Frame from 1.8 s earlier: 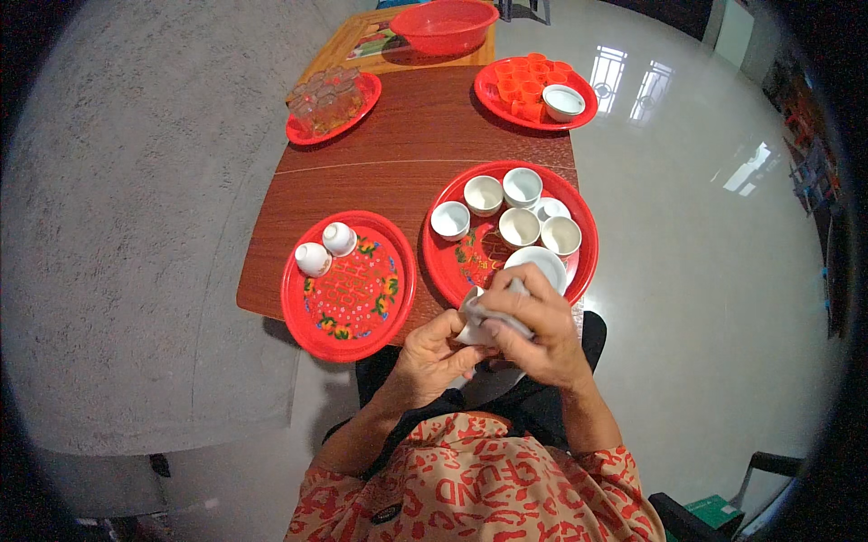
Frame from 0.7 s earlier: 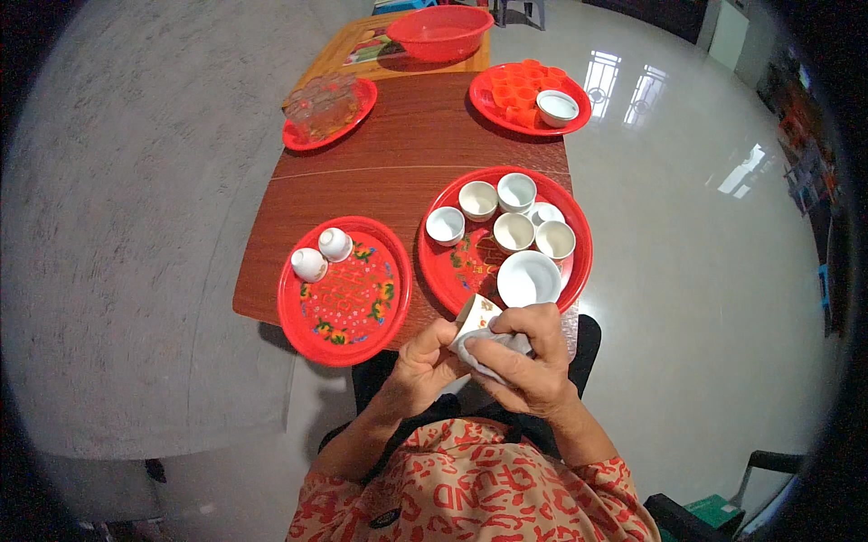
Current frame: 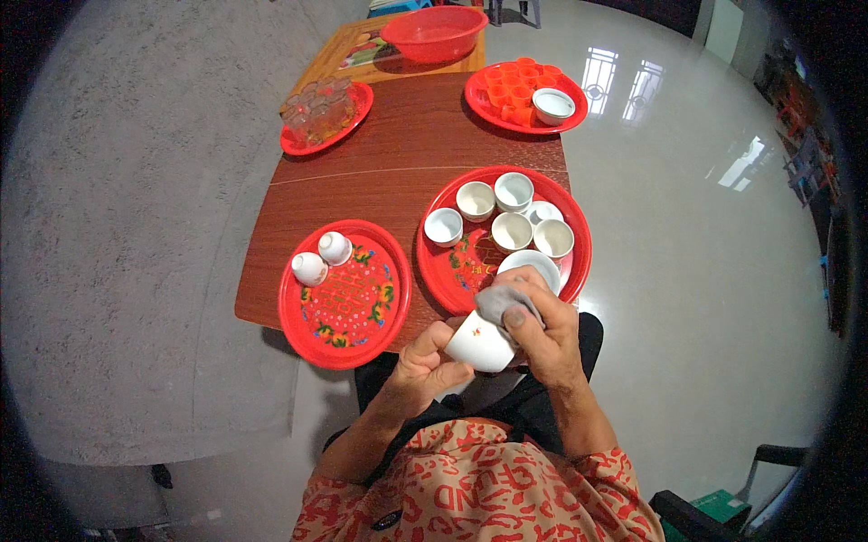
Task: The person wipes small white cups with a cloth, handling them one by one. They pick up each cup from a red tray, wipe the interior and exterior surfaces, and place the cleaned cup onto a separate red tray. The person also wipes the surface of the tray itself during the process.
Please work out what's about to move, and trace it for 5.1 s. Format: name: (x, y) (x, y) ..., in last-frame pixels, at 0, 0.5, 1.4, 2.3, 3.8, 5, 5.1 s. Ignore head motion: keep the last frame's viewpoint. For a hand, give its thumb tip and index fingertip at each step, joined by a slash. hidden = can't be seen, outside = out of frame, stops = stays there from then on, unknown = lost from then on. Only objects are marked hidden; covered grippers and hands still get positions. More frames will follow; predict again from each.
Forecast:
white cup with gold floral print: (480, 343) (478, 350) (468, 298) (472, 295) (489, 310) (482, 332) (487, 342)
grey cloth: (503, 305) (501, 315) (505, 330) (509, 335) (515, 325) (516, 322) (515, 317)
left hand: (467, 371)/(465, 356) (461, 375)/(461, 354) (448, 309)/(461, 284) (456, 306)/(465, 284) (491, 350)/(496, 330) (479, 359)/(488, 326) (478, 363)/(488, 330)
right hand: (501, 321)/(489, 300) (501, 330)/(489, 301) (492, 340)/(498, 308) (493, 348)/(498, 319) (494, 344)/(496, 312) (504, 338)/(499, 304) (511, 331)/(501, 301)

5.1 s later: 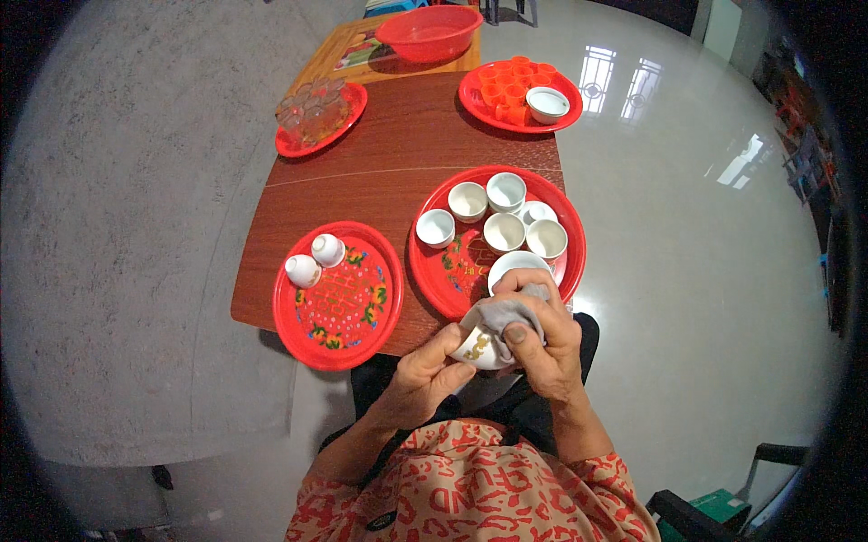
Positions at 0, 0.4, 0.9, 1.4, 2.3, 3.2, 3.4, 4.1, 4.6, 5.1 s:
white cup with gold floral print: (479, 344) (471, 327) (470, 344) (466, 340) (442, 293) (451, 290) (462, 288) (462, 283) (477, 306) (488, 328)
grey cloth: (505, 320) (505, 321) (500, 326) (495, 330) (490, 327) (499, 331) (484, 321) (502, 294) (514, 300) (511, 300)
left hand: (470, 365)/(480, 332) (461, 355)/(471, 317) (464, 368)/(476, 326) (467, 364)/(479, 320) (418, 314)/(429, 274) (430, 307)/(448, 280) (443, 306)/(470, 283) (433, 299)/(469, 274) (461, 321)/(475, 297) (487, 351)/(491, 332)
right hand: (501, 333)/(491, 303) (491, 340)/(488, 304) (490, 343)/(482, 310) (482, 359)/(478, 317) (483, 333)/(476, 310) (485, 350)/(486, 310) (473, 328)/(470, 307) (494, 306)/(495, 280) (512, 316)/(504, 287) (507, 316)/(500, 286)

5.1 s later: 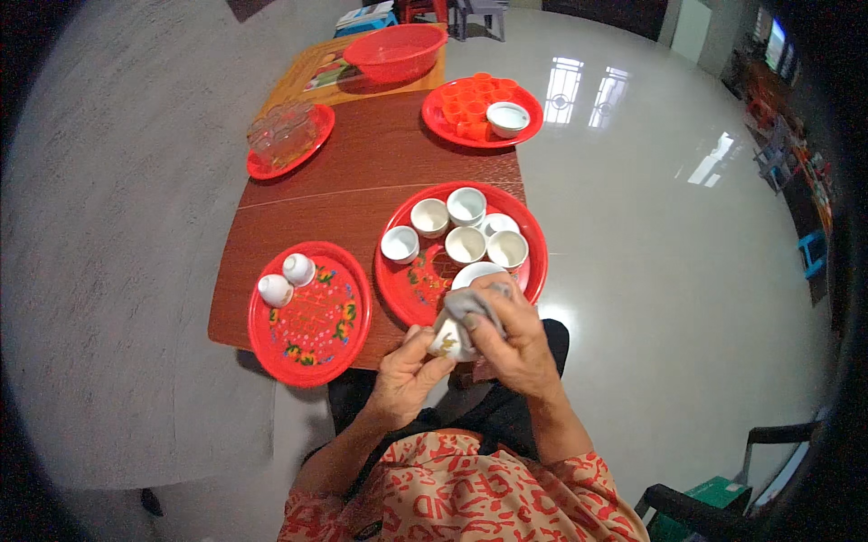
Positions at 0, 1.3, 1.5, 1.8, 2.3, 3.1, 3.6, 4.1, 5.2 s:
white cup with gold floral print: (453, 337) (452, 333) (431, 306) (449, 315) (449, 311) (440, 320) (434, 309) (446, 330) (456, 346)
grey cloth: (471, 309) (483, 358) (471, 363) (469, 317) (468, 356) (497, 339) (490, 337) (478, 342) (491, 388)
left hand: (454, 359)/(456, 341) (445, 362)/(446, 332) (425, 331)/(432, 311) (444, 336)/(454, 317) (419, 322)/(443, 302) (431, 340)/(438, 315) (421, 324)/(431, 294) (455, 359)/(457, 328) (468, 389)/(458, 362)
right hand: (468, 324)/(460, 296) (484, 298)/(453, 298) (472, 328)/(453, 328) (464, 336)/(463, 293) (445, 349)/(461, 336) (487, 354)/(486, 323) (479, 353)/(478, 315) (471, 361)/(462, 326) (483, 330)/(453, 331)

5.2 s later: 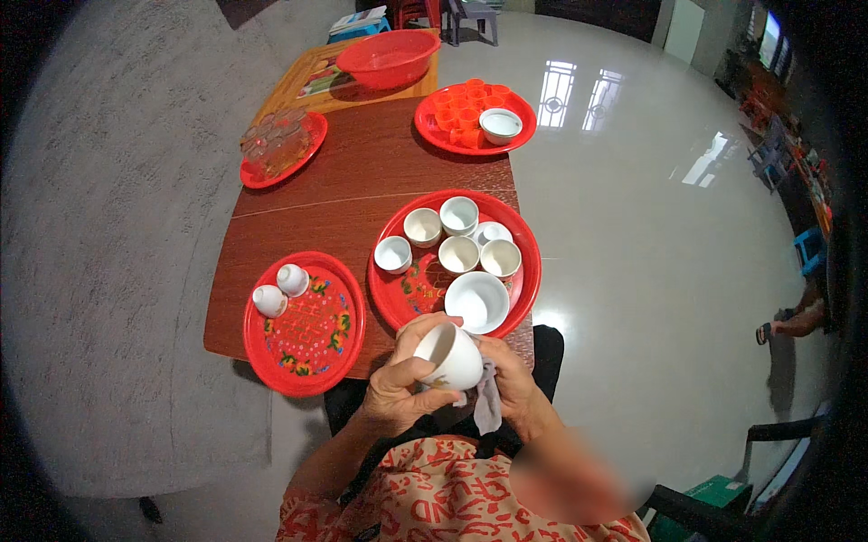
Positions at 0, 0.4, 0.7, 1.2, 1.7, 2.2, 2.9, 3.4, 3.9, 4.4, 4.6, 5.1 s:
white cup with gold floral print: (449, 356) (429, 335) (425, 334) (420, 334) (438, 333) (460, 345) (441, 335) (390, 340) (351, 351) (271, 340) (271, 335) (272, 331)
grey cloth: (486, 397) (479, 341) (470, 357) (463, 359) (496, 335) (489, 341) (486, 369) (445, 385) (405, 377) (364, 405) stops
left hand: (462, 399)/(451, 373) (448, 370)/(429, 351) (447, 365)/(400, 296) (442, 366)/(411, 301) (454, 355)/(426, 292) (458, 369)/(460, 309) (449, 366)/(441, 300) (415, 374)/(375, 316) (373, 373)/(342, 329) (284, 350)/(260, 330) (281, 343)/(259, 324) (280, 338)/(259, 319)
right hand: (476, 340)/(446, 341) (471, 345)/(462, 328) (460, 371)/(461, 338) (453, 379)/(449, 346) (485, 353)/(481, 320) (484, 361)/(474, 332) (488, 379)/(476, 356) (438, 380)/(421, 329) (400, 381)/(385, 333) (360, 402)/(345, 372) (362, 401)/(350, 371) (367, 395)/(357, 369)

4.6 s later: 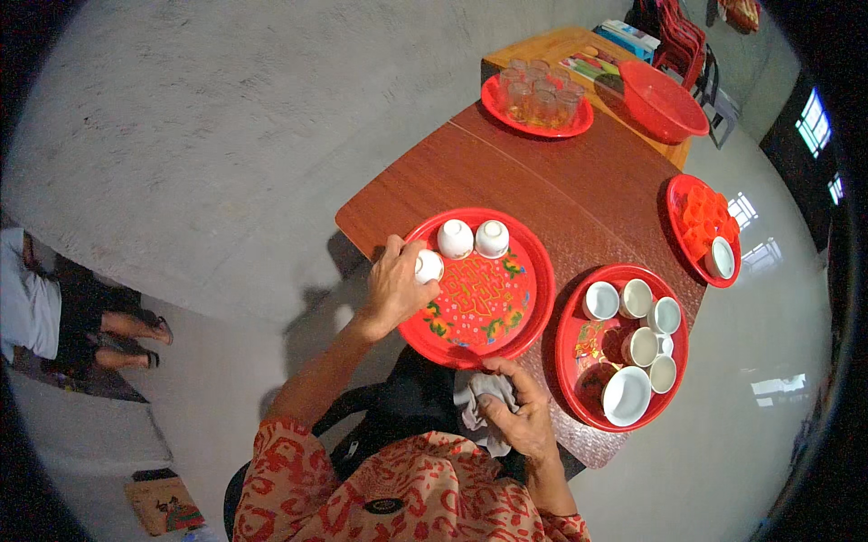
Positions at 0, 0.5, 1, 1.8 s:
grey cloth: (483, 405) (483, 405) (513, 429) (533, 449)
left hand: (428, 281)/(421, 247) (429, 273)/(423, 241) (527, 310)/(535, 280) (585, 320)/(599, 281)
right hand: (481, 402)/(487, 366) (488, 400)/(493, 368) (506, 428)/(517, 405) (529, 451)/(540, 429)

